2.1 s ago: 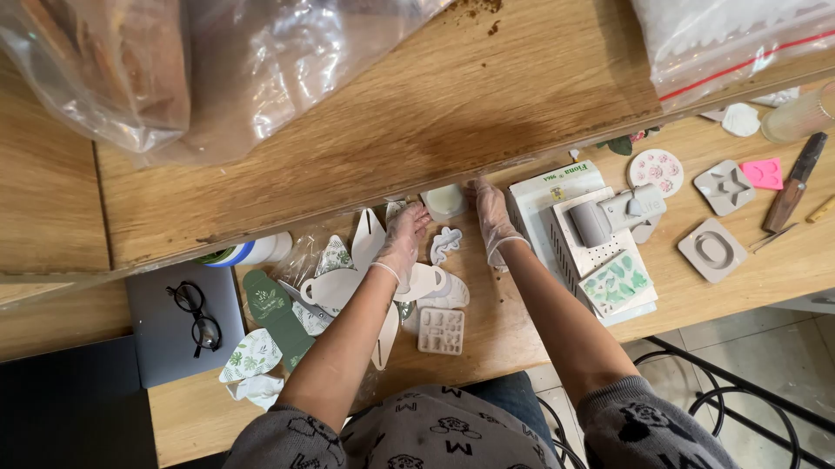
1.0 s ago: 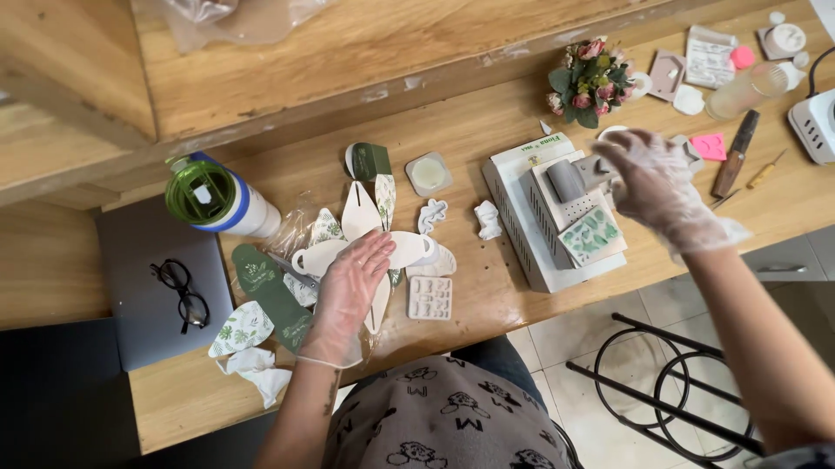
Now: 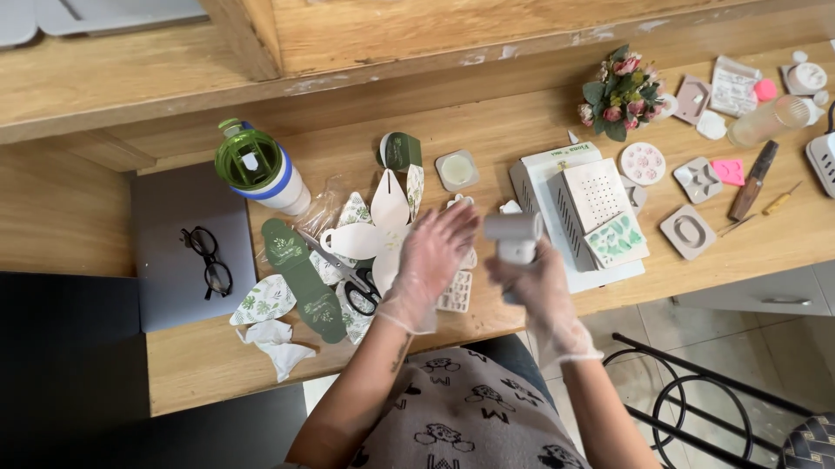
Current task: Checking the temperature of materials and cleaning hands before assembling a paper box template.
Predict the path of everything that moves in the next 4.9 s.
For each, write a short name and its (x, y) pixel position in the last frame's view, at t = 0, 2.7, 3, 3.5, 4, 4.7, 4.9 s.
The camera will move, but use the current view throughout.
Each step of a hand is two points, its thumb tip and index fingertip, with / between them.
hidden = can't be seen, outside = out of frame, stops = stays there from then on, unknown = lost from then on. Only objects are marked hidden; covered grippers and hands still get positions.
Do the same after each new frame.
grey and white handheld fan: (514, 242) (553, 250) (581, 271) (529, 317) (643, 322) (649, 307) (652, 303)
right hand: (485, 266)/(502, 244) (543, 287)/(541, 269) (561, 306)/(559, 285) (519, 351)/(524, 332) (625, 335)/(627, 325) (622, 334)/(628, 320) (634, 321)/(637, 311)

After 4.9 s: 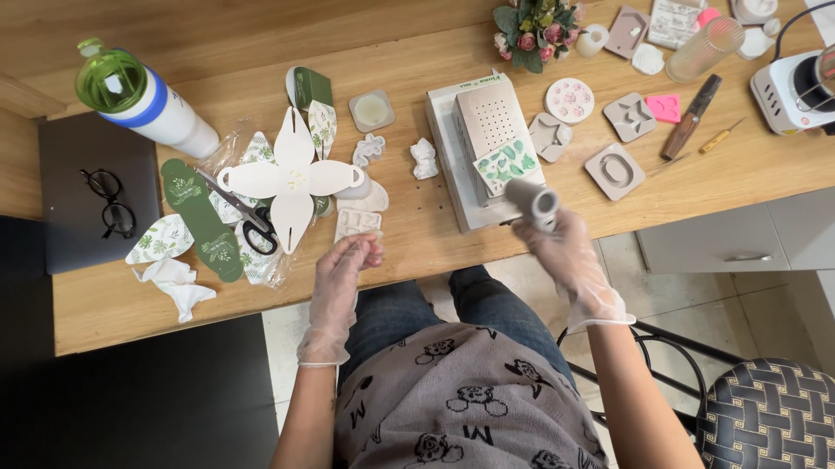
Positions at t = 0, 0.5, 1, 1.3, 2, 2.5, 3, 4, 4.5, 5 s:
grey and white handheld fan: (536, 207) (564, 201) (433, 172) (423, 147) (439, 166) (430, 177) (435, 169) (414, 131) (446, 175) (453, 184)
left hand: (367, 242)/(377, 235) (362, 244)/(373, 238) (348, 251)/(360, 245) (314, 272)/(328, 265) (387, 236)/(394, 230) (374, 267)/(382, 266) (371, 268)/(378, 270) (334, 274)/(344, 273) (344, 265)/(352, 261) (374, 150)/(363, 139)
right hand: (515, 222)/(522, 216) (538, 217)/(547, 208) (414, 202)/(423, 191) (403, 174)/(407, 162) (418, 197)/(423, 186) (414, 203)/(420, 194) (415, 197)/(420, 185) (404, 160)/(404, 145) (427, 202)/(430, 192) (433, 208)/(439, 205)

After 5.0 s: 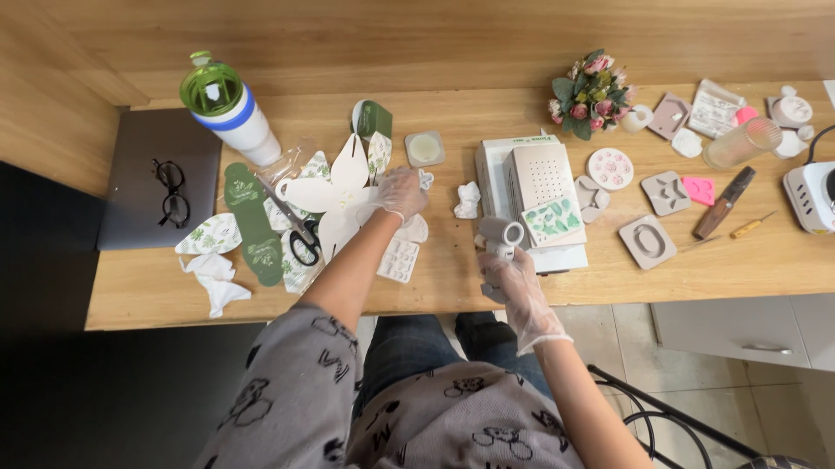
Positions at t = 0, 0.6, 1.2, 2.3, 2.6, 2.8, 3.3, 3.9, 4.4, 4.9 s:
grey and white handheld fan: (502, 238) (496, 216) (486, 229) (486, 255) (488, 239) (488, 237) (487, 233) (498, 232) (493, 235) (490, 234)
white four-petal paper box template: (343, 198) (320, 197) stops
small wavy white silicone mold: (425, 180) (425, 180) (431, 192) (425, 201) stops
folded green and white leaf-print paper box: (376, 134) (359, 108) (353, 119) stops
left hand: (422, 189)/(413, 176) (392, 158)/(380, 149) (425, 199)/(418, 187) (403, 275)/(404, 267) (397, 290)/(387, 285) (375, 282)/(373, 302) (371, 274)/(369, 281) (369, 269)/(361, 281) stops
right hand: (480, 258)/(485, 256) (471, 237)/(475, 235) (462, 247)/(470, 247) (463, 275)/(470, 271) (465, 257)/(474, 255) (465, 252)/(474, 250) (467, 252)/(473, 249) (473, 246)/(479, 241) (468, 254)/(475, 246) (466, 254)/(473, 248)

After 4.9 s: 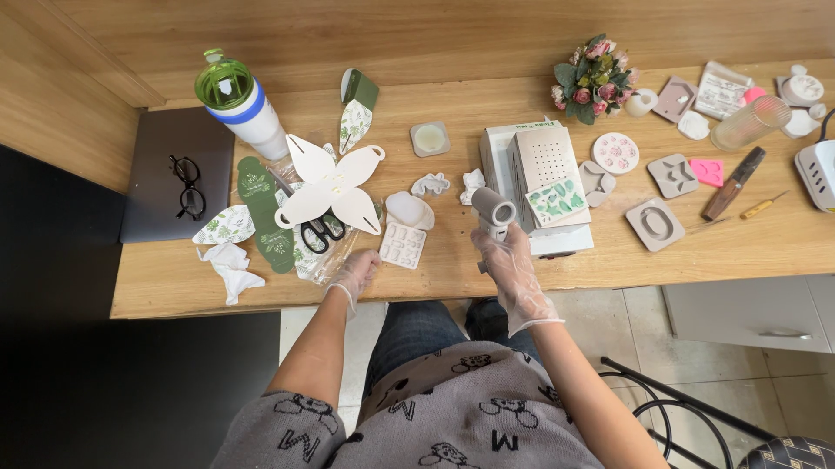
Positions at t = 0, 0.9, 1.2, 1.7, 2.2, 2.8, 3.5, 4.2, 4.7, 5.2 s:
grey and white handheld fan: (494, 212) (493, 216) (494, 216) (492, 216) (469, 210) (448, 196) (425, 194) stops
right hand: (471, 232)/(478, 227) (468, 232)/(476, 229) (469, 232)/(477, 228) (469, 232)/(476, 229) (447, 225)/(454, 223) (444, 184)/(458, 187) (431, 190)/(430, 200) (450, 193)/(459, 197) (444, 194)/(456, 201) (470, 264)/(480, 251)

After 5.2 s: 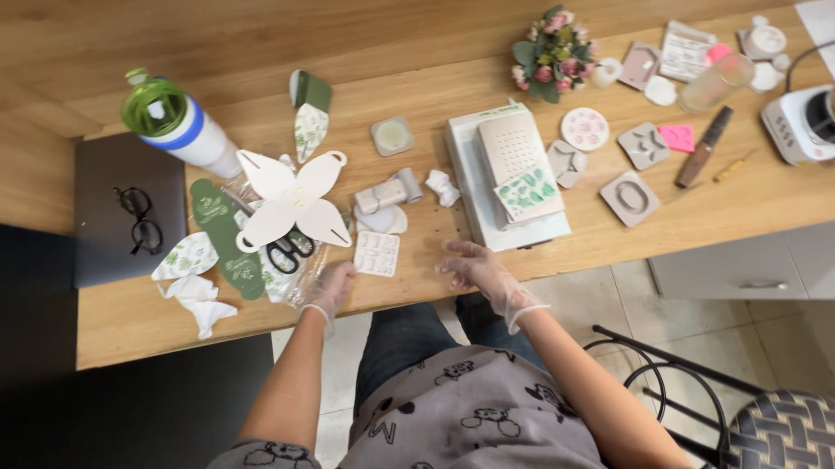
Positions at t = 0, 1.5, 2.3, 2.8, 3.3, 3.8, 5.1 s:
green leaf silicone mold: (526, 193) (526, 193) (526, 193) (526, 193) (526, 193) (526, 193) (543, 194)
left hand: (354, 270)/(348, 282) (369, 263)/(353, 287) (403, 269)/(398, 294) (410, 274)/(402, 300) (426, 269)/(420, 297) (486, 194)/(484, 188) (493, 188)/(502, 181)
right hand: (443, 265)/(453, 247) (630, 260)/(631, 244) (623, 209)/(608, 202) (594, 246)/(573, 245) (611, 235)/(585, 216) (630, 161)/(587, 159) (632, 167)/(582, 164)

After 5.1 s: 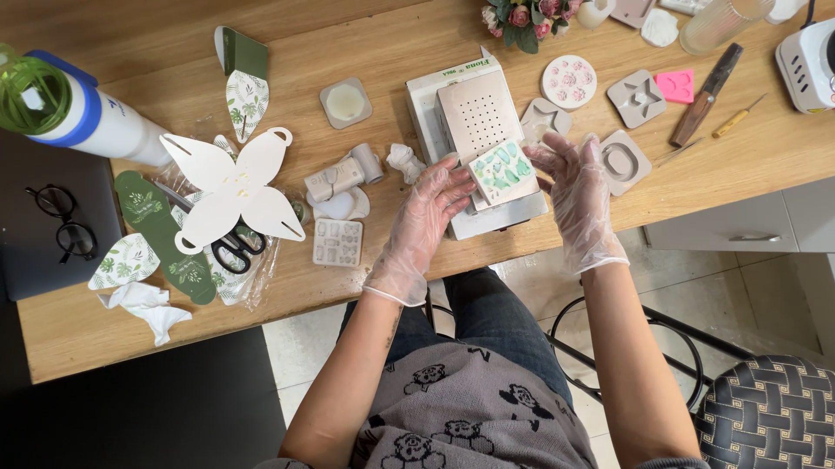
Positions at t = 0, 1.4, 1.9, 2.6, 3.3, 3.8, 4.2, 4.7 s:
green leaf silicone mold: (502, 171) (495, 125) (490, 112) stops
left hand: (441, 170)/(455, 159) (476, 67)/(482, 73) (479, 47)/(469, 30) (328, 239)/(341, 228) (341, 236)/(352, 224) (339, 238)/(350, 226) (338, 237)/(348, 226) (332, 240)/(342, 227)
right hand: (597, 138)/(545, 134) (611, 156)/(559, 151) (624, 171)/(571, 161) (542, 199)/(512, 150) (549, 174)/(505, 154) (541, 195)/(506, 172) (528, 193)/(498, 176) (538, 191)/(507, 183)

